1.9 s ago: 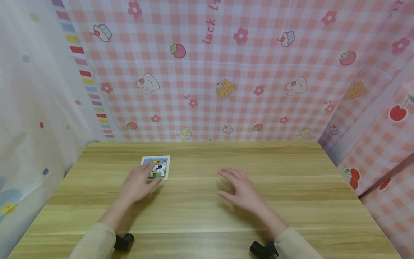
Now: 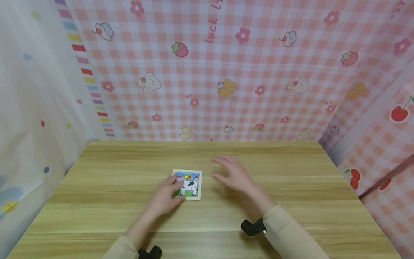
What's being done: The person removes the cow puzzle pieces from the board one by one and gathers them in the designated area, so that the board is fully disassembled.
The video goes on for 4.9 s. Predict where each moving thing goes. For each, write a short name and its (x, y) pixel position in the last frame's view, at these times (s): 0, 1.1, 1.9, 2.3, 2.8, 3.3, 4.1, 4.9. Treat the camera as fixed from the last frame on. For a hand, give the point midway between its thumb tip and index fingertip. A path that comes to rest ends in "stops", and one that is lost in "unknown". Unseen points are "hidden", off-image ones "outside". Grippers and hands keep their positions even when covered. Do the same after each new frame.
wooden cow puzzle board: (186, 184) (213, 195) (216, 196) stops
blue and pink puzzle piece: (179, 176) (179, 176) (179, 176) (179, 176) (179, 176) (179, 176) (206, 186) (206, 186)
left hand: (184, 186) (209, 198) (204, 188) (204, 185) (203, 187) (202, 192) (201, 198) (201, 198)
right hand: (211, 165) (216, 169) (211, 174) (208, 177) (205, 183) (203, 185) stops

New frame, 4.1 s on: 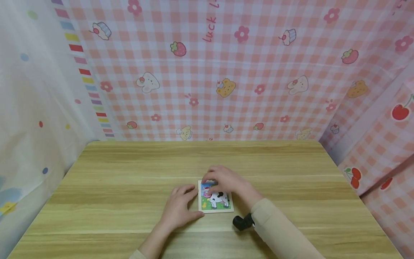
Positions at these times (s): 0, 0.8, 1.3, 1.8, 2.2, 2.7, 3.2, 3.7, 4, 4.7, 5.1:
blue and pink puzzle piece: (206, 186) (206, 186) (206, 186) (206, 185) (206, 184) (207, 184) (221, 181) (245, 180) (258, 181) (272, 183) (273, 182)
right hand: (203, 186) (203, 188) (203, 186) (202, 185) (203, 181) (204, 180) (219, 176) (242, 174) (254, 175) (266, 177) (267, 176)

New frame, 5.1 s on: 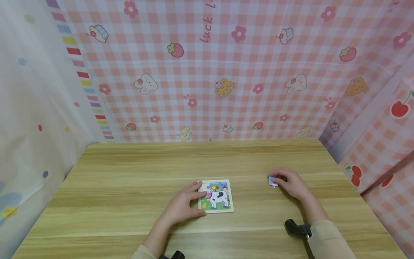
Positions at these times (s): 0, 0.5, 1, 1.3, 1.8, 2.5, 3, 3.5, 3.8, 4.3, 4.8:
right hand: (267, 175) (265, 174) (265, 175) (265, 174) (265, 172) (243, 176) (228, 180) (216, 183) (212, 185) (208, 189) (208, 189)

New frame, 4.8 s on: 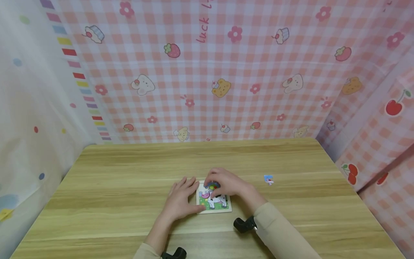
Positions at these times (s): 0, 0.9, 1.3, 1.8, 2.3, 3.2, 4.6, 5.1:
blue, yellow and green puzzle piece: (212, 186) (212, 186) (211, 186) (211, 186) (212, 186) (216, 184) (267, 180) (279, 179)
right hand: (206, 189) (205, 188) (205, 186) (208, 182) (210, 181) (214, 179) (265, 175) (276, 174)

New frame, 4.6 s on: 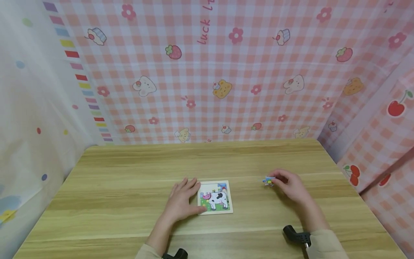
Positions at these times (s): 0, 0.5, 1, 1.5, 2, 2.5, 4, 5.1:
blue, yellow and green puzzle piece: (268, 181) (280, 180) stops
right hand: (266, 176) (277, 175) (280, 175) (278, 175) (278, 174) (278, 175) (241, 182) (217, 189)

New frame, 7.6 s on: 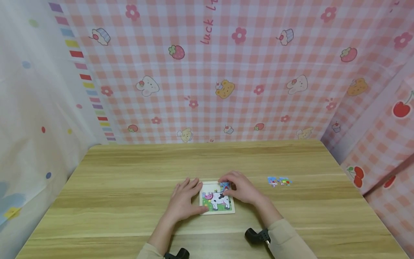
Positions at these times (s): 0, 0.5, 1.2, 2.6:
blue corner puzzle piece with a small house: (225, 186) (225, 185) (236, 185) (280, 180)
right hand: (219, 185) (221, 182) (232, 180) (275, 176)

